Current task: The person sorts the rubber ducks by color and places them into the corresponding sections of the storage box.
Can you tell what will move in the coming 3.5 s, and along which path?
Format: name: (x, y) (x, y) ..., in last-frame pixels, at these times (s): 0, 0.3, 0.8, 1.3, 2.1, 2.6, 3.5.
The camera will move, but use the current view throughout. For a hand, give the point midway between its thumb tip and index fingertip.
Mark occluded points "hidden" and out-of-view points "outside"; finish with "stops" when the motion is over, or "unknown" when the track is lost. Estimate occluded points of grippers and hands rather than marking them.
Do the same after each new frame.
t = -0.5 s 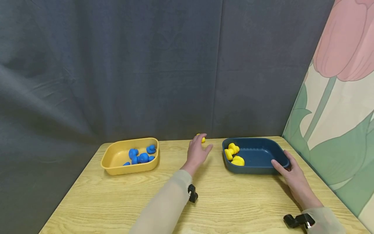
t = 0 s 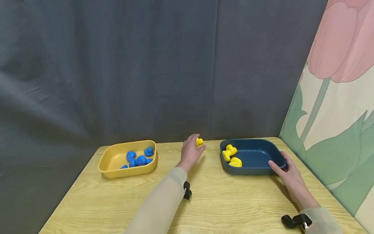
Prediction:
yellow rubber duck: (199, 141) (199, 141) (199, 141) (199, 143) (202, 148) (206, 143) (227, 143)
left hand: (207, 140) (205, 139) (205, 140) (205, 142) (208, 147) (212, 143) (231, 143)

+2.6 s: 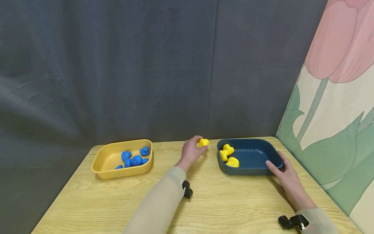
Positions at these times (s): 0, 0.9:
yellow rubber duck: (203, 143) (225, 143)
left hand: (209, 142) (229, 143)

